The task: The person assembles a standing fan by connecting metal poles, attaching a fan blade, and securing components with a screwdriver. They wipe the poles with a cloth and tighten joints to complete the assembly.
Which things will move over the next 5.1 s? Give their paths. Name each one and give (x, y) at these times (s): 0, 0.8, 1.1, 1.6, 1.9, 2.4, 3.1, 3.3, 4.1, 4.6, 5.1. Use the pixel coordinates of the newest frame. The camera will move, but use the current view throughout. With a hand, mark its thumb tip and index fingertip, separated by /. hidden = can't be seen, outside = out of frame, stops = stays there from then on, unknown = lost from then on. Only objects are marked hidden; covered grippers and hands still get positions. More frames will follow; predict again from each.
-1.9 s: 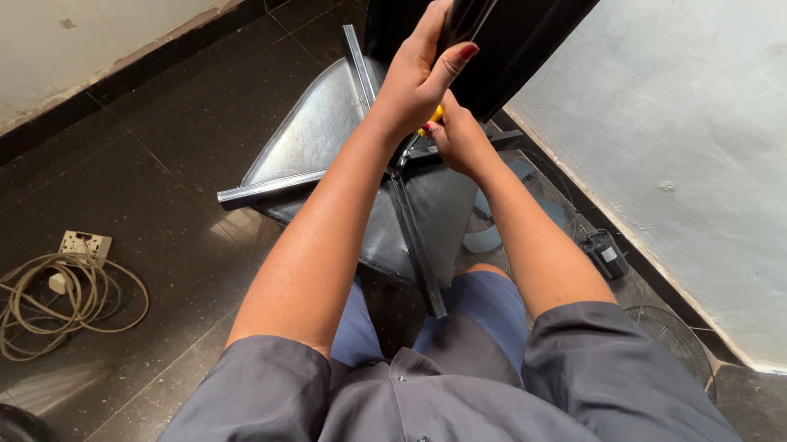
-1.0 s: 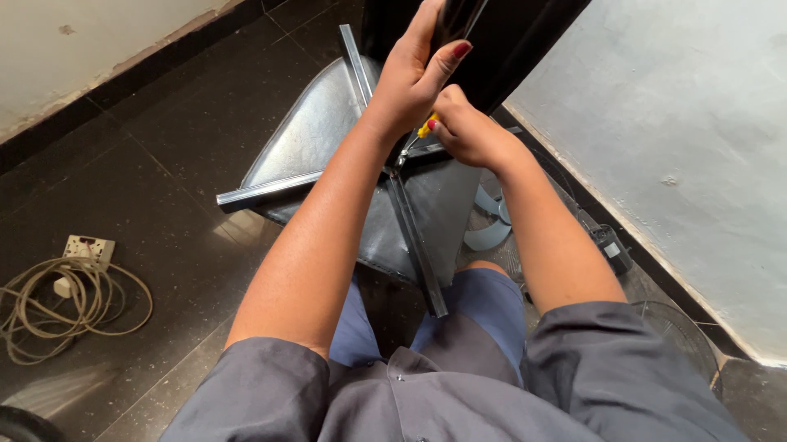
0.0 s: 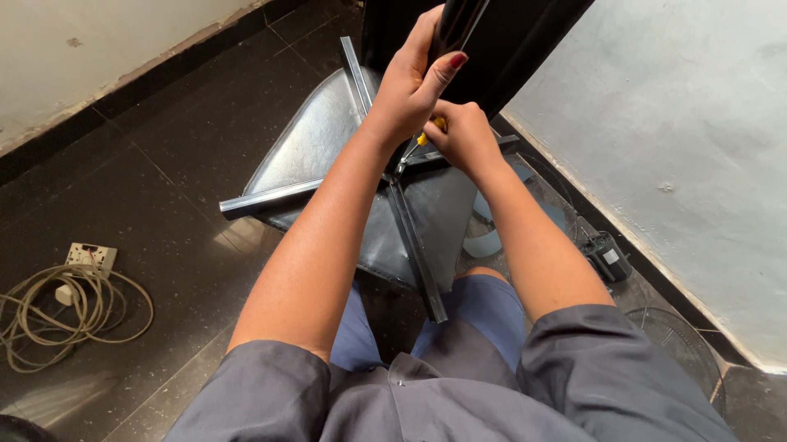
black fan stand pole with metal cross base: (396, 156) (400, 142) (400, 128) (404, 134) (401, 136) (402, 138) (398, 142) stops
left hand: (463, 58)/(457, 3) (435, 63)/(439, 22) (427, 53)/(433, 27) (431, 67)/(435, 51) (432, 66)/(437, 47) (432, 72)/(437, 47) (431, 74)/(436, 44) (431, 74)/(437, 45) (433, 72)/(438, 42) stops
right hand: (421, 124)/(422, 114) (425, 121)/(429, 116) (439, 123)/(428, 110) (423, 124)/(426, 118) (428, 130)/(432, 130) (425, 131)/(420, 124) (420, 121)/(413, 117) (425, 119)/(426, 122) (420, 121)/(440, 126) (420, 121)/(411, 123) (418, 113)/(430, 124)

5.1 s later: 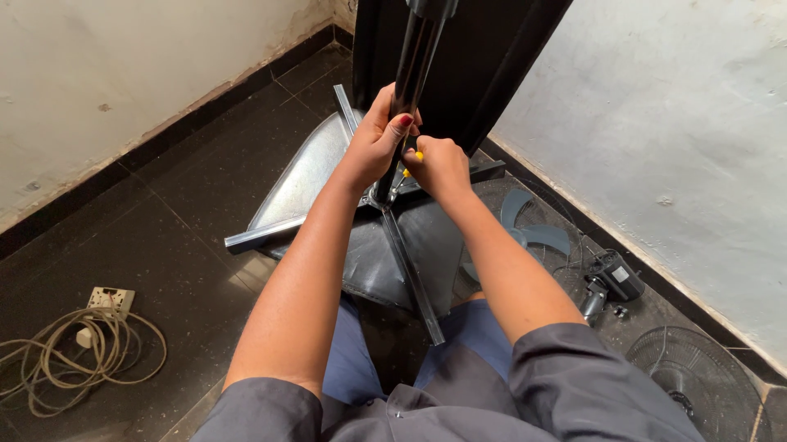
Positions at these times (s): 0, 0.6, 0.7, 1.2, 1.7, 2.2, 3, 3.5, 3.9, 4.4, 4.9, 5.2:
right hand: (407, 151)/(420, 160) (411, 173)/(414, 164) (415, 174)/(415, 165) (434, 176)/(415, 166) (428, 177)/(415, 166) (412, 174)/(434, 171) (410, 169)/(412, 161) (413, 173)/(414, 166) (406, 180)/(422, 173) (406, 170)/(427, 176) (406, 169)/(421, 167) (413, 177)/(419, 175)

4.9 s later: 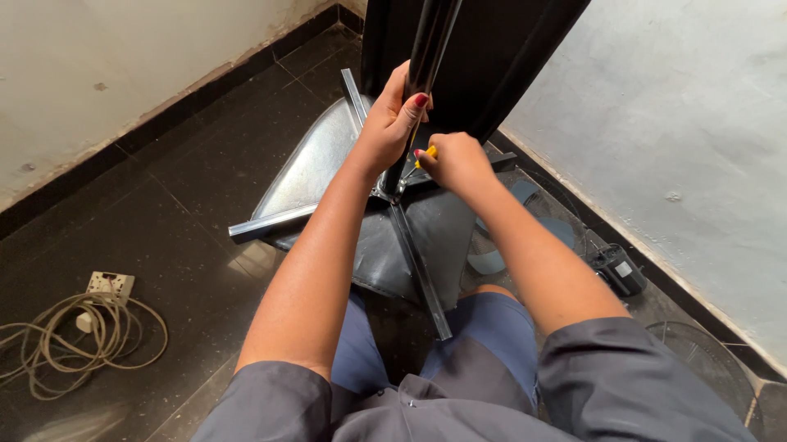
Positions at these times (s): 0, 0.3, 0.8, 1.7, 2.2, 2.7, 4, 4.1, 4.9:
yellow-handled screwdriver: (421, 161) (418, 170) (418, 175) (415, 152) (406, 155) (423, 139) (453, 166) (448, 169) (442, 192)
black fan stand pole with metal cross base: (393, 172) (393, 172) (393, 173) (392, 167) (393, 166) (390, 164) (389, 172) (388, 173) (375, 177)
left hand: (426, 97)/(428, 59) (423, 96)/(428, 59) (426, 100)/(428, 61) (418, 93)/(424, 58) (420, 91)/(424, 53) (402, 111)/(409, 94) (435, 273)/(394, 240) (431, 274)/(394, 240) (404, 287)/(375, 250)
right hand: (415, 156)/(430, 155) (422, 165)/(428, 163) (421, 176)/(431, 175) (401, 168)/(405, 160) (388, 166)/(395, 161) (407, 148)/(408, 149) (444, 168)/(446, 162) (439, 170)/(440, 164) (431, 188)/(434, 181)

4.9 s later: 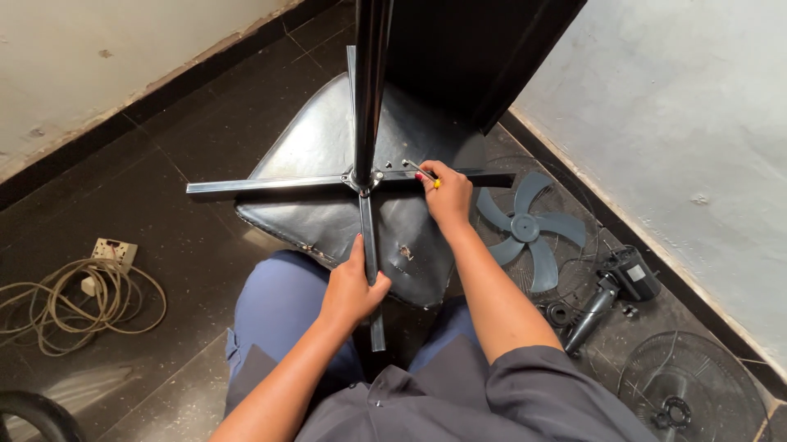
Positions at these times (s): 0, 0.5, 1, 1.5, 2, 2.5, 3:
yellow-handled screwdriver: (430, 178) (431, 177) (410, 218) (430, 146) (400, 142) (396, 143) (397, 211)
tiny metal washer: hidden hidden (377, 218) (354, 231) (342, 250) (341, 248) (354, 246)
left hand: (380, 274)/(355, 235) (375, 277)/(349, 235) (375, 237)/(371, 213) (354, 237)/(355, 230) (342, 255)/(343, 248) (342, 253)/(341, 246) (354, 251)/(355, 244)
right hand: (419, 173)/(423, 166) (415, 175)/(420, 168) (386, 219)/(383, 221) (422, 158)/(422, 152) (388, 160)/(392, 154) (389, 156)/(390, 150) (389, 215)/(391, 204)

